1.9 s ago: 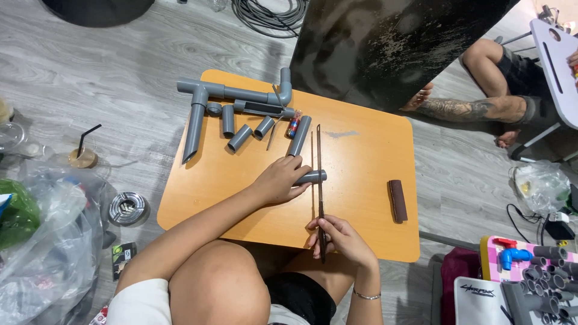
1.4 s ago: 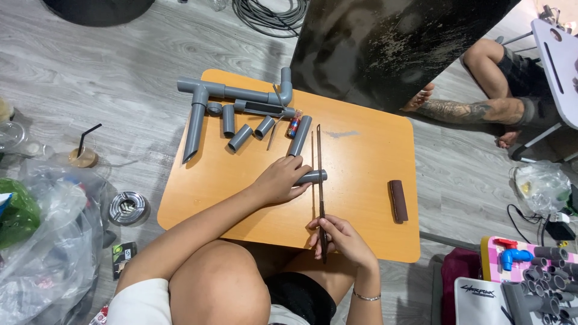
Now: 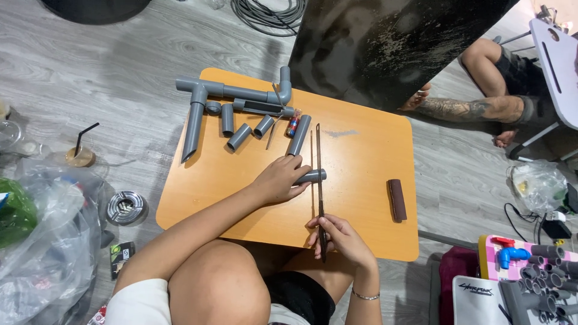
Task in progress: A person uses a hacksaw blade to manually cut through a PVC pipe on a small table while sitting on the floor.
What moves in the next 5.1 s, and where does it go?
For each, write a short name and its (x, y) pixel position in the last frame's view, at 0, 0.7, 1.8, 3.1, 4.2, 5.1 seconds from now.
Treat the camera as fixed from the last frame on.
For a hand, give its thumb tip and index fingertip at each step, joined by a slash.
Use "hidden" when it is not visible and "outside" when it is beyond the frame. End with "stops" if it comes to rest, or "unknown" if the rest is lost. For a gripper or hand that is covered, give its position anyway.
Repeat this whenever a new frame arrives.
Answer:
left hand: (306, 182)/(306, 172) (304, 181)/(306, 170) (242, 89)/(240, 78) (303, 184)/(304, 168) (303, 180)/(304, 168) (308, 185)/(306, 171)
right hand: (322, 217)/(308, 226) (325, 212)/(310, 218) (325, 214)/(310, 220) (324, 211)/(308, 218) (326, 211)/(309, 218) (319, 228)/(318, 242)

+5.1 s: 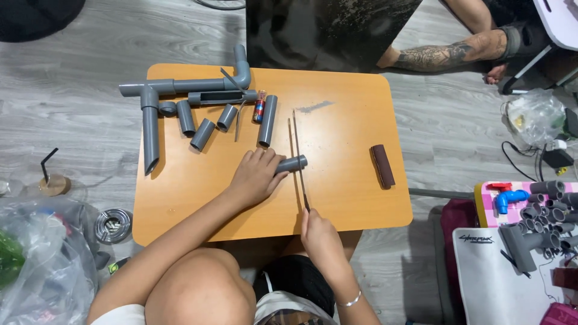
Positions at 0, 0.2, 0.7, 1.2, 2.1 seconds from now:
small hacksaw with dark handle: (302, 180) (304, 202) (302, 178) (300, 183) (297, 172)
left hand: (286, 172)/(282, 158) (284, 171)/(281, 158) (286, 177)/(281, 166) (282, 174)/(279, 166) (282, 177)/(278, 170)
right hand: (305, 214)/(308, 228) (311, 240)/(314, 250) (304, 207)/(308, 222) (302, 212)/(306, 230) (300, 199)/(298, 218)

